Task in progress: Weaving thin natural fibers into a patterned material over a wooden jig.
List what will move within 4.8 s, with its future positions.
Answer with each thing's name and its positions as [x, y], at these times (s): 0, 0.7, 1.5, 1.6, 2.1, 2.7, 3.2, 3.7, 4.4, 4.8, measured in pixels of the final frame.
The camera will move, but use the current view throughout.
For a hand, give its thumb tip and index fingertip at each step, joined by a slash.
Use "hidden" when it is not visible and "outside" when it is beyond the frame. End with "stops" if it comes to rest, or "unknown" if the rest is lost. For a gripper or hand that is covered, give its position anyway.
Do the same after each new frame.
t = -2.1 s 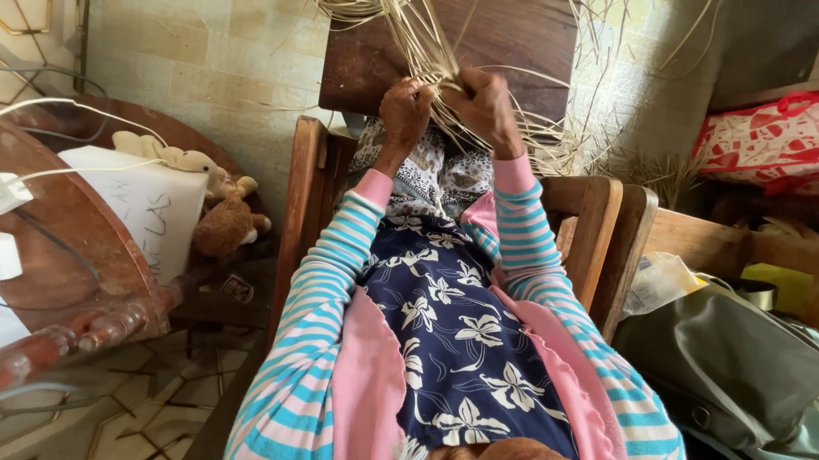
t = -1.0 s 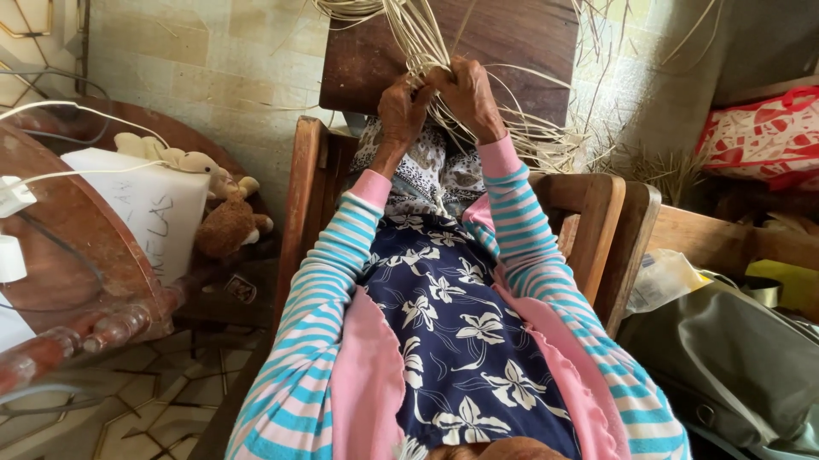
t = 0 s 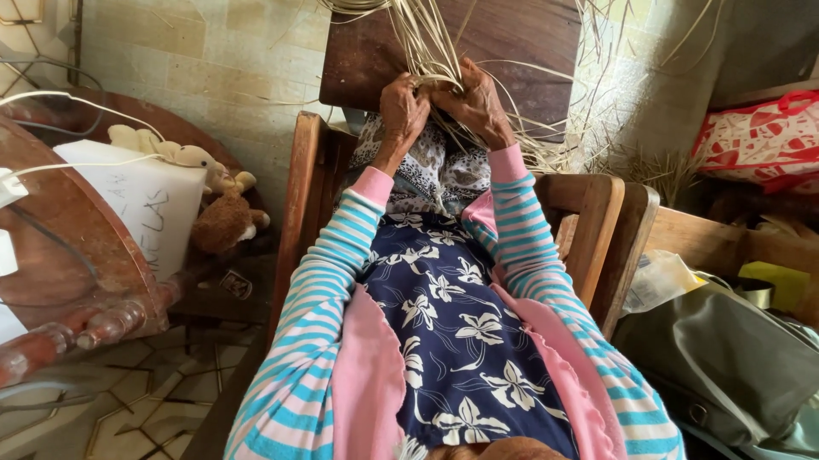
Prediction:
right hand: [435, 92]/[442, 92] [447, 94]/[464, 105] [439, 96]/[454, 110] [442, 95]/[454, 109] [418, 84]/[420, 86] [425, 86]/[430, 80] [447, 85]/[459, 92] [451, 101]/[469, 108] [441, 98]/[457, 109] [436, 81]/[442, 93]

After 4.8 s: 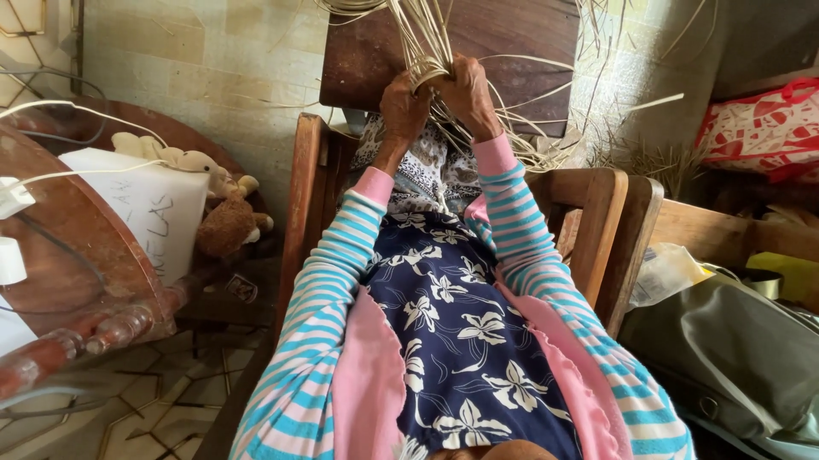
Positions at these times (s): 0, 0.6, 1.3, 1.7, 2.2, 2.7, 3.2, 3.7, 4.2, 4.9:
partly woven bunch of pale fibers: [430, 74] [431, 74] [438, 79] [440, 84] [439, 89] [439, 85] [438, 84] [442, 87] [442, 85] [447, 81]
left hand: [431, 79]/[426, 73] [438, 80]/[423, 81] [431, 81]/[422, 81] [432, 81]/[424, 90] [427, 83]/[415, 73] [440, 84]/[418, 76] [428, 88]/[424, 94] [433, 82]/[427, 95] [429, 91]/[425, 93] [448, 87]/[433, 94]
right hand: [434, 78]/[441, 90] [444, 67]/[447, 78] [438, 93]/[442, 89] [451, 94]/[459, 101] [452, 101]/[468, 113] [445, 100]/[460, 110] [458, 80]/[484, 62] [474, 101]/[469, 85] [468, 115]/[471, 129] [440, 96]/[447, 64]

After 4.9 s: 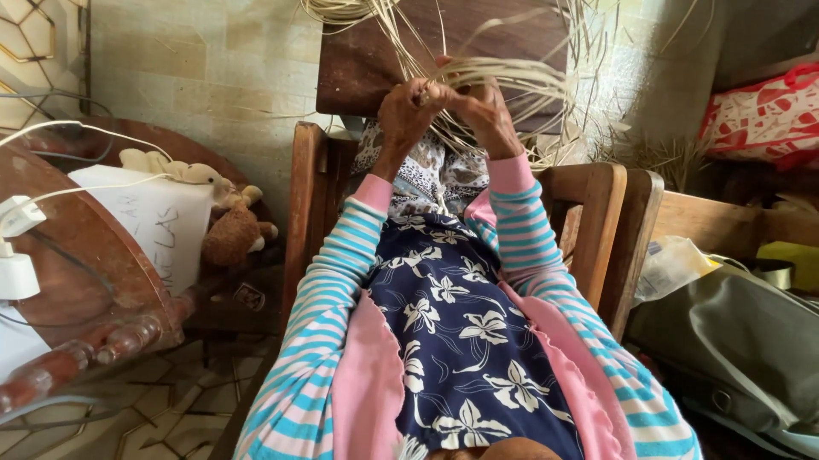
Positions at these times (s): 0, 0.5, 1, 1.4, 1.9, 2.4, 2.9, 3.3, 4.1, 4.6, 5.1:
partly woven bunch of pale fibers: [438, 84] [435, 86] [436, 88] [432, 84] [428, 86] [451, 99] [456, 77] [440, 85] [425, 78] [423, 77] [432, 88]
left hand: [440, 91]/[427, 98] [433, 84]/[430, 94] [436, 87]/[428, 104] [427, 85]/[424, 92] [424, 40]/[422, 48] outside [469, 100]/[459, 73] [424, 82]/[420, 91] [406, 88]/[394, 97] [415, 88]/[412, 96] [413, 84]/[406, 98]
right hand: [429, 98]/[436, 67] [464, 69]/[453, 54] [453, 115]/[445, 105] [432, 142]/[458, 79] [467, 121]/[465, 124] [480, 126]/[483, 122] [488, 108]/[483, 89] [468, 113]/[469, 91] [421, 100]/[413, 91] [430, 93]/[431, 88] [678, 70]/[686, 74]

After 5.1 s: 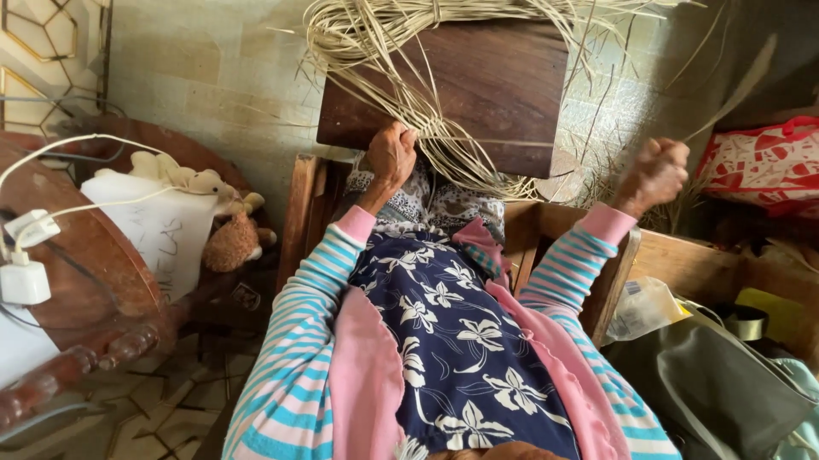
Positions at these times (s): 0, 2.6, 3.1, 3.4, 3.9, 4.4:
single long pale fiber strand: hidden hidden [414, 111] [426, 97] [415, 103] hidden
left hand: [409, 130]/[402, 143] [346, 76]/[368, 84] [414, 130]/[412, 114] [410, 148]/[437, 98] [367, 129]/[390, 109] outside
right hand: [660, 142]/[667, 145] [460, 74]/[440, 56] [429, 111]/[419, 110] [441, 109]/[434, 105] [447, 128]/[443, 122] [556, 133]/[554, 127]

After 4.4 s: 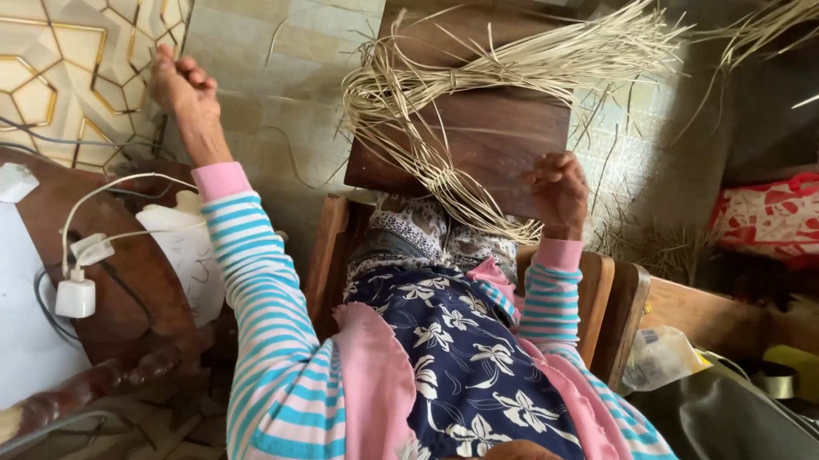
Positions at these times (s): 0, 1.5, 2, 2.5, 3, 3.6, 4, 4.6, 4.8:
single long pale fiber strand: hidden [547, 139] [496, 174] [490, 191] [498, 199] [500, 127] [511, 166] [521, 140] [512, 145]
left hand: [175, 53]/[158, 56] [329, 104]/[338, 113] [444, 181]/[443, 183] [458, 202]/[454, 209] [485, 212]/[483, 224] [199, 92]/[189, 79] [146, 73]/[152, 52] [503, 164]/[504, 167] [496, 164]/[503, 158]
right hand: [557, 172]/[555, 167] [818, 209]/[812, 201] [531, 181]/[531, 186] [511, 195]/[515, 202] [516, 182]/[521, 195] [696, 160]/[686, 166] [740, 182]/[729, 193] [515, 147]/[522, 149] [503, 155]/[505, 156]

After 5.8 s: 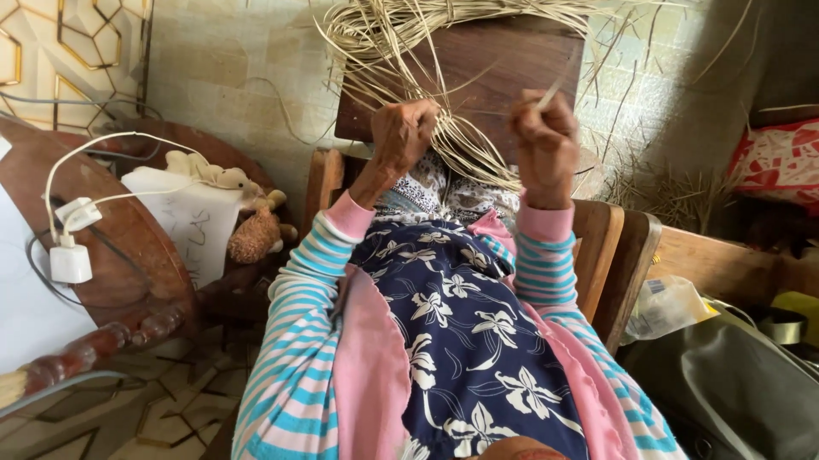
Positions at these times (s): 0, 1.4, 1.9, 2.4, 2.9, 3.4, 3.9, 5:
partly woven bunch of pale fibers: [440, 121] [440, 121] [440, 121] [440, 121] [440, 121] [436, 125] [432, 119] [414, 118]
single long pale fiber strand: [505, 112] [524, 142] [575, 137] [501, 133] [475, 94] [522, 80] [521, 83] [498, 95]
left hand: [431, 110]/[425, 127] [411, 147]/[411, 152] [223, 56]/[237, 50] [381, 65]/[403, 74] [447, 125]/[441, 128] [417, 136]/[413, 140] [421, 134]/[418, 140] [420, 137]/[415, 147]
right hand: [519, 117]/[530, 118] [606, 133]/[608, 134] [777, 189]/[775, 186] [540, 113]/[543, 117] [467, 116]/[490, 104] [454, 106]/[461, 115] [449, 108]/[455, 112] [411, 137]/[414, 130]

